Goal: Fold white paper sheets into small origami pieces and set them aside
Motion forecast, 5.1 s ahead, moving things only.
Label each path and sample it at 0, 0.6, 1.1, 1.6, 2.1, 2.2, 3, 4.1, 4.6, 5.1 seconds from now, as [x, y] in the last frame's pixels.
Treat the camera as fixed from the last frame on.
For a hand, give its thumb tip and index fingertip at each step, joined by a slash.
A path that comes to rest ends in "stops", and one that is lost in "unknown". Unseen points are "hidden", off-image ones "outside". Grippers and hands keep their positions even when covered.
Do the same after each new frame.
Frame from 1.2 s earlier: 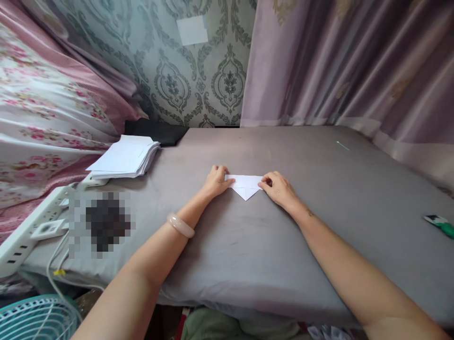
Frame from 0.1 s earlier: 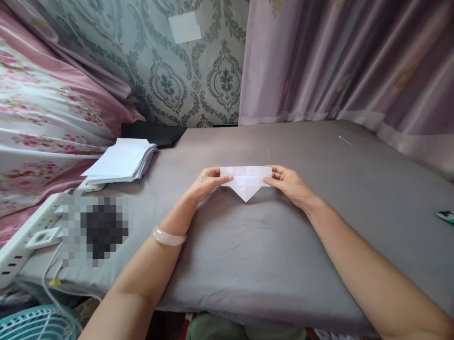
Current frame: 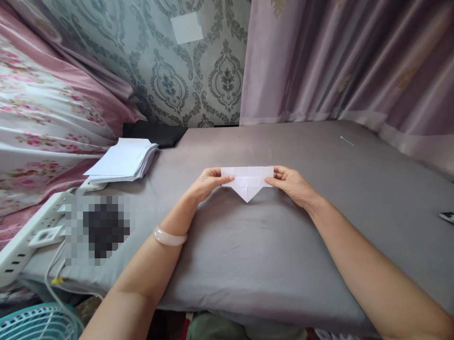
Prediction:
left hand: [234, 179]/[236, 176] [233, 178]/[233, 180] [233, 189]/[233, 192] [232, 185]/[229, 188] [229, 184]/[226, 190] [229, 184]/[225, 191] [228, 184]/[224, 190] [230, 188]/[247, 185] [227, 185]/[231, 177] [236, 186]/[243, 187]
right hand: [265, 179]/[263, 170] [274, 176]/[265, 180] [272, 188]/[264, 193] [266, 184]/[265, 190] [266, 182]/[269, 188] [266, 182]/[269, 188] [264, 183]/[269, 189] [267, 184]/[260, 184] [251, 196]/[245, 186] [250, 194]/[244, 186]

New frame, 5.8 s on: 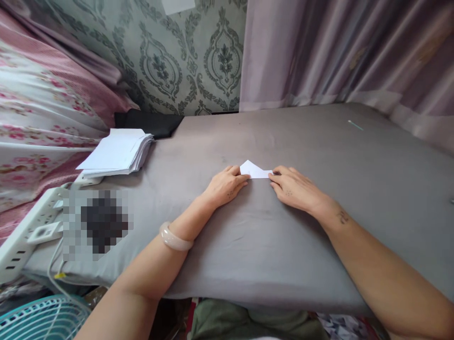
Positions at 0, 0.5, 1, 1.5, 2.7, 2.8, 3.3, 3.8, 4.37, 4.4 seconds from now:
folded white paper: [252, 171] [257, 168] [269, 174] [259, 183] [221, 164] [222, 164] [224, 167] [226, 167] [230, 170] [230, 170]
left hand: [247, 182]/[251, 177] [250, 174]/[247, 177] [259, 169]/[257, 176] [253, 164]/[255, 162] [219, 149]/[220, 142] [219, 149]/[220, 141] [224, 151]/[226, 144] [226, 152]/[228, 144] stops
right hand: [274, 182]/[268, 183] [286, 165]/[278, 162] [272, 159]/[265, 162] [256, 172]/[256, 167] [222, 157]/[216, 143] [221, 156]/[216, 143] [224, 149]/[224, 149] [227, 147]/[224, 144] stops

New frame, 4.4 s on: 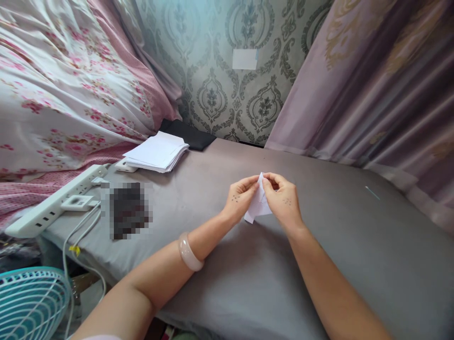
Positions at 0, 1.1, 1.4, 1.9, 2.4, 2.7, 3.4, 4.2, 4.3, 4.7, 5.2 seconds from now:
folded white paper: [259, 200] [252, 202] [246, 193] [253, 202] [254, 199] [251, 199] [248, 200] [254, 201] [253, 202] [253, 204] [256, 208]
left hand: [264, 184]/[265, 177] [257, 176]/[258, 178] [249, 167]/[250, 170] [255, 174]/[255, 176] [256, 175]/[253, 178] [254, 175]/[252, 178] [254, 174]/[252, 175] [256, 176]/[254, 179] [256, 176]/[255, 180] [258, 179]/[254, 182] [260, 180]/[256, 184]
right hand: [263, 178]/[260, 176] [257, 181]/[254, 191] [251, 187]/[255, 183] [251, 184]/[252, 184] [252, 184]/[253, 175] [250, 183]/[251, 173] [256, 187]/[249, 171] [265, 178]/[256, 178] [265, 176]/[257, 181] [256, 182]/[255, 185] [255, 186]/[256, 187]

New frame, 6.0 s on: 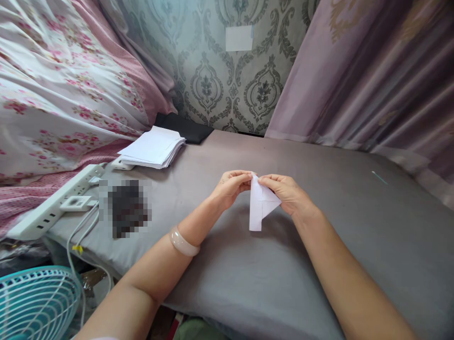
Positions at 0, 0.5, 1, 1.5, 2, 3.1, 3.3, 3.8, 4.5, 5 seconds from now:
folded white paper: [261, 201] [265, 200] [280, 203] [265, 184] [257, 187] [253, 184] [254, 183] [255, 185] [271, 178] [262, 181]
left hand: [258, 175]/[257, 177] [252, 174]/[255, 175] [270, 195]/[276, 194] [265, 184]/[262, 187] [255, 169]/[255, 170] [257, 173]/[256, 163] [257, 172]/[257, 164] [260, 172]/[261, 163] [277, 165]/[276, 156] [268, 168]/[267, 161]
right hand: [257, 179]/[258, 183] [262, 180]/[262, 183] [262, 186]/[265, 189] [264, 173]/[264, 168] [255, 176]/[261, 173] [256, 177]/[255, 163] [257, 175]/[256, 164] [261, 166]/[259, 169] [277, 157]/[271, 158] [268, 161]/[262, 164]

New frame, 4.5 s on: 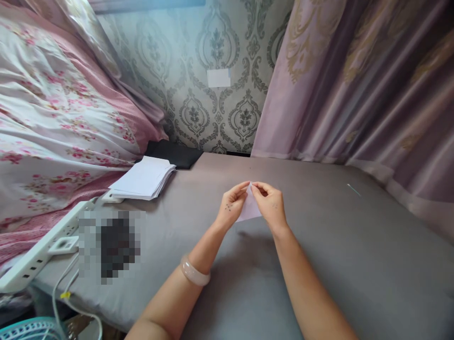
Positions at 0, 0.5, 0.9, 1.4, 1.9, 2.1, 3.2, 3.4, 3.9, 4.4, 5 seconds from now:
folded white paper: [250, 205] [242, 209] [239, 213] [229, 209] [234, 212] [237, 212] [231, 214] [229, 214] [228, 214] [226, 217] [234, 214]
left hand: [252, 194]/[252, 184] [245, 198]/[245, 190] [239, 190]/[242, 192] [228, 186]/[231, 188] [232, 188]/[233, 191] [235, 190]/[235, 192] [230, 190]/[229, 193] [229, 190]/[228, 191] [230, 189]/[231, 191] [231, 190]/[232, 190] [234, 192]/[232, 193]
right hand: [252, 186]/[249, 186] [245, 190]/[242, 191] [242, 192]/[239, 197] [233, 197]/[232, 201] [230, 200]/[231, 195] [231, 200]/[235, 194] [230, 197]/[228, 188] [232, 197]/[226, 187] [236, 201]/[227, 186] [237, 203]/[228, 189] [236, 191]/[234, 196]

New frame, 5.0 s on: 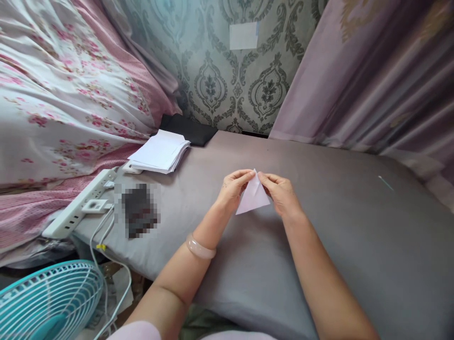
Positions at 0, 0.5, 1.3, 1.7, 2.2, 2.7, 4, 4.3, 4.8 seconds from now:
folded white paper: [253, 195] [254, 200] [253, 202] [255, 203] [264, 196] [269, 193] [252, 182] stops
left hand: [257, 173]/[253, 174] [256, 177]/[253, 179] [257, 178]/[252, 180] [256, 178]/[252, 181] [259, 178]/[259, 179] [269, 194]/[269, 188] [253, 178]/[252, 176] [245, 179]/[250, 176] [250, 177]/[248, 178]
right hand: [258, 172]/[254, 177] [253, 177]/[253, 181] [253, 183]/[254, 185] [254, 185]/[255, 185] [265, 181]/[267, 180] [271, 178]/[272, 179] [264, 185]/[254, 169] [264, 185]/[254, 170] [265, 195]/[255, 174]

